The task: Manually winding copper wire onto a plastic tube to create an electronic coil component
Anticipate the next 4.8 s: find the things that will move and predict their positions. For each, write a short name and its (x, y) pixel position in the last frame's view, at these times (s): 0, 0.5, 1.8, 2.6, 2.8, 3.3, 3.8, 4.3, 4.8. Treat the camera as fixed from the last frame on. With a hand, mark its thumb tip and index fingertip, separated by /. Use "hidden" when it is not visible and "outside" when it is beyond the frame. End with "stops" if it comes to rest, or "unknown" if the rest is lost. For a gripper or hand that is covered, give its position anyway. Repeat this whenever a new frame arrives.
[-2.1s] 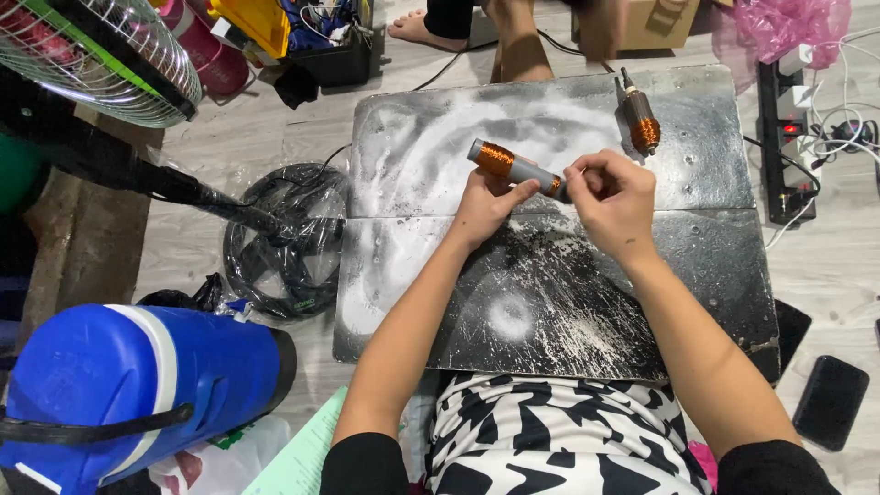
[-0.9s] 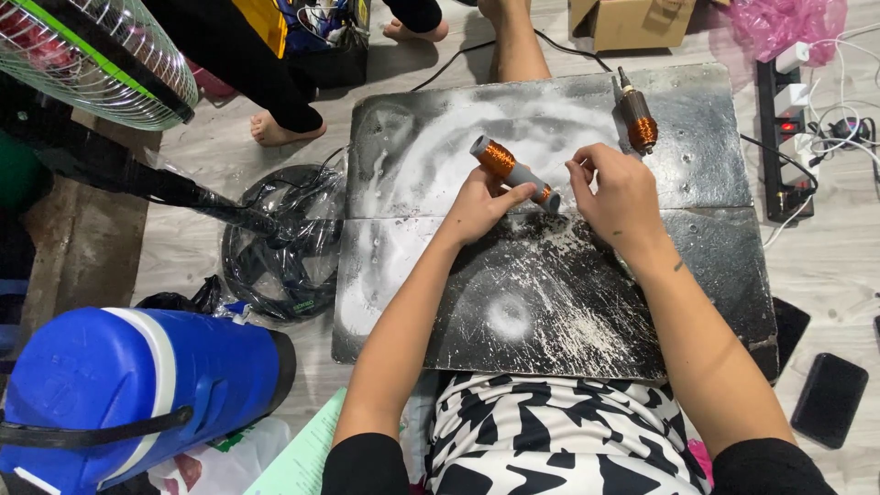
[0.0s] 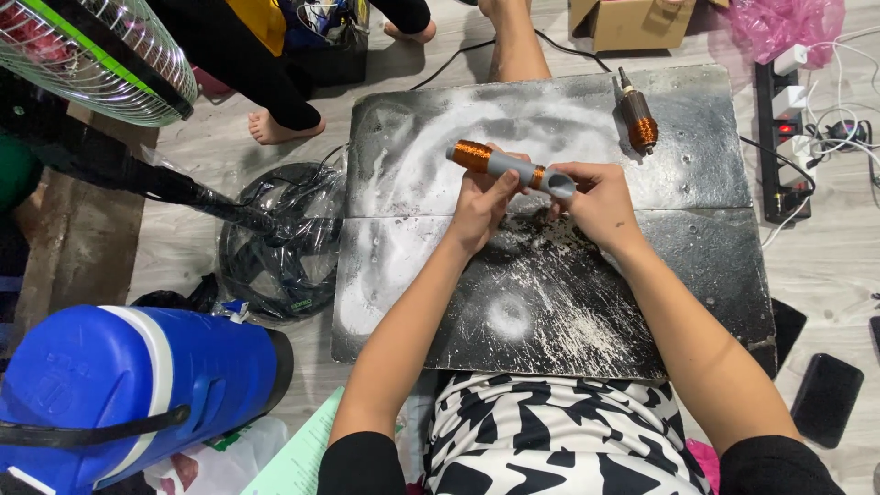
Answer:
left hand: (517, 170)/(519, 154) (532, 178)/(522, 169) (518, 172)/(514, 153) (542, 176)/(529, 166) (536, 164)/(517, 169) (515, 158)/(513, 156) (506, 160)/(509, 150) (511, 159)/(526, 159) (520, 169)/(520, 159)
right hand: (547, 184)/(540, 175) (569, 166)/(569, 168) (556, 184)/(544, 175) (568, 176)/(569, 174) (554, 186)/(551, 186) (538, 188)/(536, 185) (552, 179)/(548, 178) (557, 172)/(555, 172) (558, 171)/(557, 173)

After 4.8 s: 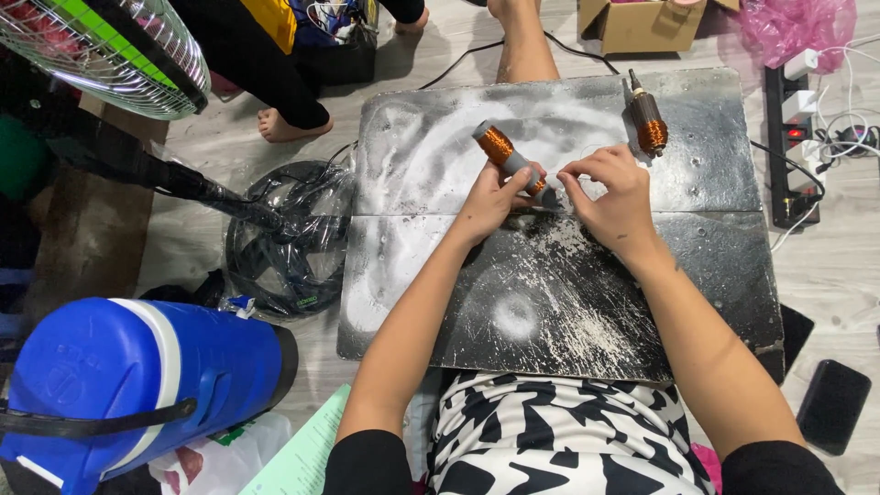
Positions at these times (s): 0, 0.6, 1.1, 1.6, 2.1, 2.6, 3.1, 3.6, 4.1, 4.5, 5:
gray plastic tube wound with copper wire: (514, 165) (521, 160) (526, 165) (495, 154) (478, 151) (497, 157) (516, 163) (504, 160) (496, 156) (493, 156) (483, 155)
left hand: (526, 169)/(526, 159) (533, 165)/(523, 138) (544, 173)/(532, 158) (516, 150)/(513, 151) (499, 141)/(502, 142) (523, 153)/(522, 153) (541, 170)/(539, 162) (524, 163)/(523, 160) (516, 158)/(515, 155) (512, 155)/(512, 152) (503, 152)/(503, 149)
right hand: (564, 171)/(563, 173) (546, 188)/(546, 187) (544, 195)/(542, 194) (543, 199)/(547, 157) (549, 187)/(545, 164) (541, 186)/(540, 161) (558, 174)/(545, 169) (537, 196)/(543, 191) (615, 160)/(591, 188) (609, 162)/(609, 195) (595, 181)/(622, 195)

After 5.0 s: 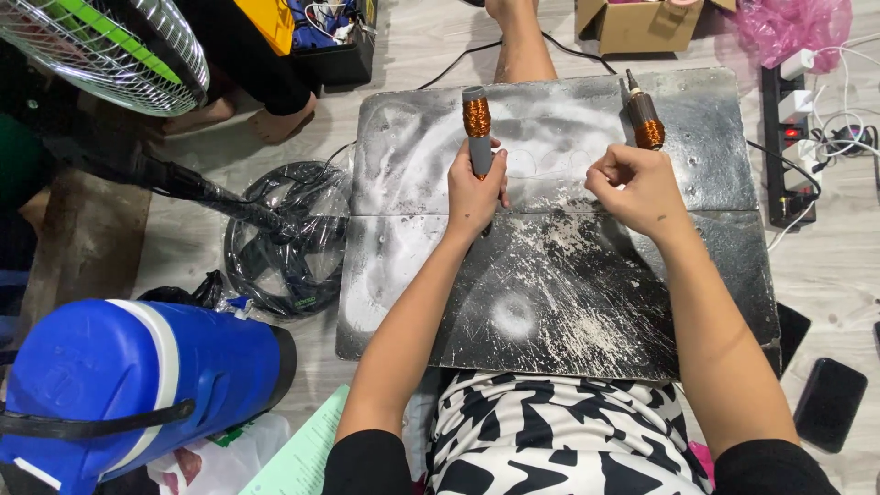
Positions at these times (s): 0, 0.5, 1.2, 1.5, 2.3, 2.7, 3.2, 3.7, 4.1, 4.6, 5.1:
gray plastic tube wound with copper wire: (480, 154) (478, 153) (474, 152) stops
left hand: (500, 151)/(500, 148) (497, 151)/(497, 147) (493, 145)/(492, 145) (493, 147)/(492, 146) (487, 148)/(487, 145) (484, 144)/(482, 143) (484, 143)/(482, 141) (489, 145)/(486, 144) (489, 144)/(488, 144) (495, 148)/(495, 147) (480, 143)/(486, 146)
right hand: (592, 179)/(618, 193) (594, 161)/(575, 153) (601, 182)/(572, 194) (601, 178)/(577, 190) (578, 177)/(573, 181) (584, 181)/(569, 197) (579, 202)/(551, 197) (586, 162)/(577, 191) (576, 174)/(570, 154) (580, 176)/(553, 178) (573, 185)/(568, 178)

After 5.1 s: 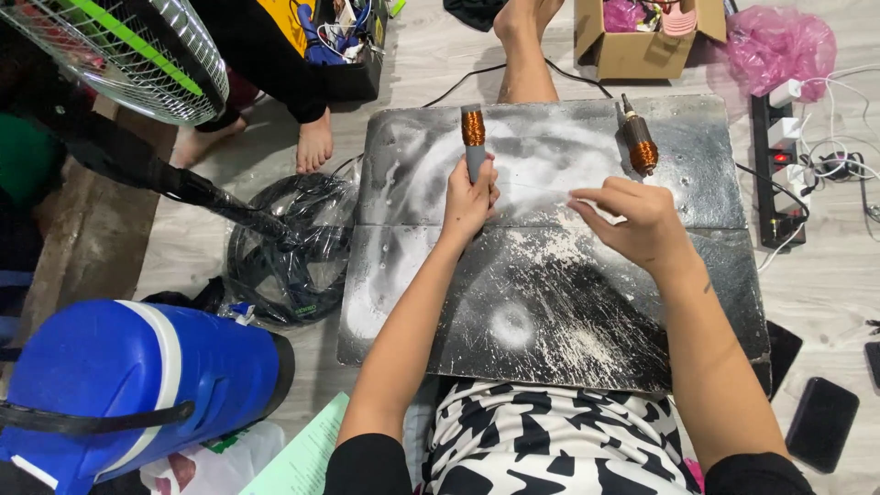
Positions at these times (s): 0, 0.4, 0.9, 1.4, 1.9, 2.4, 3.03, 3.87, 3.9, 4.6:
gray plastic tube wound with copper wire: (476, 164) (474, 161) (506, 170) (527, 179) (526, 173) (515, 172) (516, 179) (525, 172) (523, 172) (518, 185)
left hand: (488, 158)/(493, 161) (484, 150)/(493, 159) (513, 173)/(513, 172) (532, 181)/(536, 180) (528, 179)/(536, 170) (534, 182)/(522, 156) (523, 181)/(527, 166) (539, 187)/(534, 162) (538, 185)/(533, 161) (534, 196)/(535, 171)
right hand: (577, 200)/(572, 193) (600, 176)/(596, 173) (558, 214)/(552, 168) (545, 217)/(546, 213) (545, 209)/(540, 210) (542, 210)/(527, 211) (549, 196)/(539, 209) (555, 195)/(554, 195) (552, 196)/(552, 196) (554, 191)/(552, 189)

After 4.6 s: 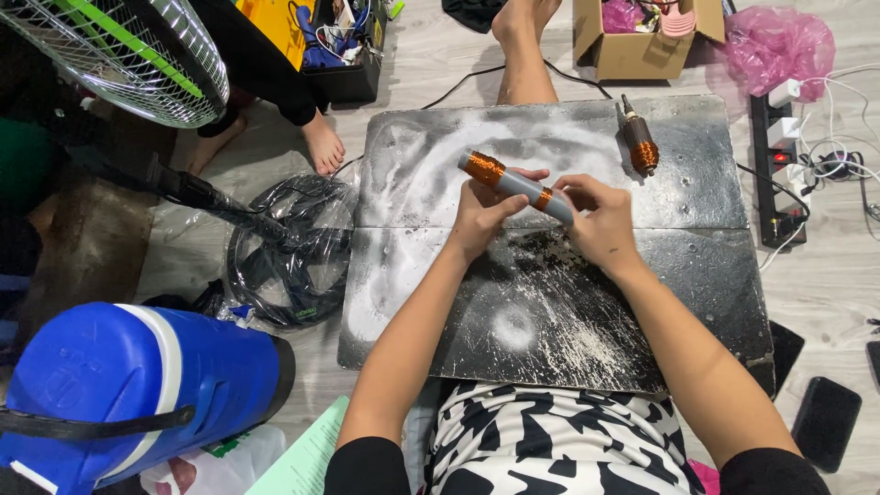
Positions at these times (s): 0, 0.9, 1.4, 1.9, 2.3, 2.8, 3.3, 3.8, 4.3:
gray plastic tube wound with copper wire: (517, 187) (508, 174) (523, 185) (513, 172) (518, 185) (522, 187) (507, 168) (530, 186) (519, 172)
left hand: (534, 199)/(534, 174) (519, 179)/(517, 162) (535, 203)/(537, 181) (531, 181)/(519, 158) (529, 196)/(529, 180) (538, 207)/(534, 185) (513, 168)/(512, 171) (527, 178)/(524, 176) (532, 179)/(520, 173)
right hand: (553, 193)/(551, 191) (536, 200)/(533, 201) (570, 185)/(571, 192) (534, 213)/(532, 212) (546, 198)/(544, 198) (566, 186)/(568, 189) (532, 215)/(527, 211) (544, 203)/(541, 197) (538, 210)/(537, 205)

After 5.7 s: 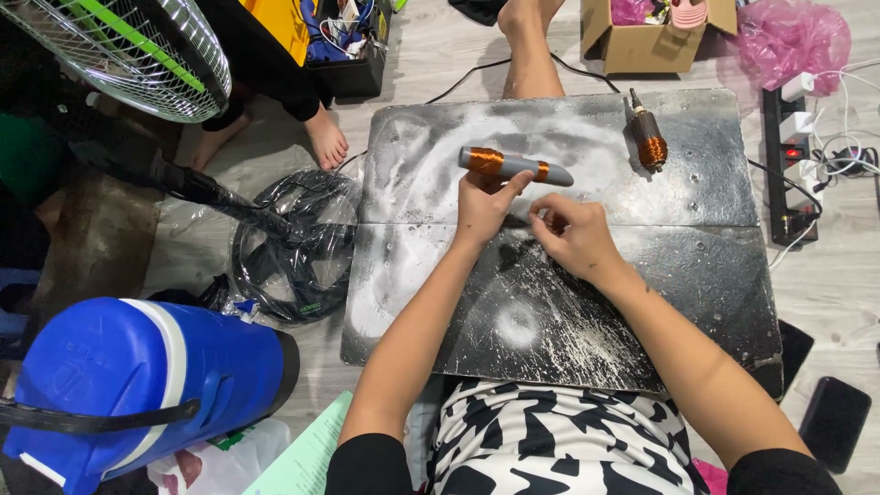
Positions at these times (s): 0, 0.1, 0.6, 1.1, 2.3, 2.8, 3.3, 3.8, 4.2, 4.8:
gray plastic tube wound with copper wire: (516, 166) (511, 166) (534, 192) (520, 173) (523, 175) (530, 193) (529, 186) (518, 175) (533, 197) (523, 185)
motor armature with copper windings: (648, 136) (648, 136) (648, 136) (648, 136) (648, 136) (648, 136) (648, 136) (648, 136) (648, 136) (628, 139)
left hand: (531, 176)/(516, 164) (523, 169)/(515, 160) (546, 204)/(544, 185) (536, 184)/(523, 162) (538, 189)/(527, 165) (539, 212)/(539, 189) (543, 202)/(536, 188) (529, 181)/(522, 174) (548, 212)/(538, 196) (534, 187)/(527, 180)
right hand: (534, 220)/(531, 213) (532, 215)/(530, 207) (580, 178)/(583, 179) (546, 200)/(547, 203) (547, 212)/(545, 204) (556, 198)/(559, 187) (565, 203)/(562, 197) (546, 208)/(543, 203) (584, 170)/(584, 173) (547, 199)/(542, 202)

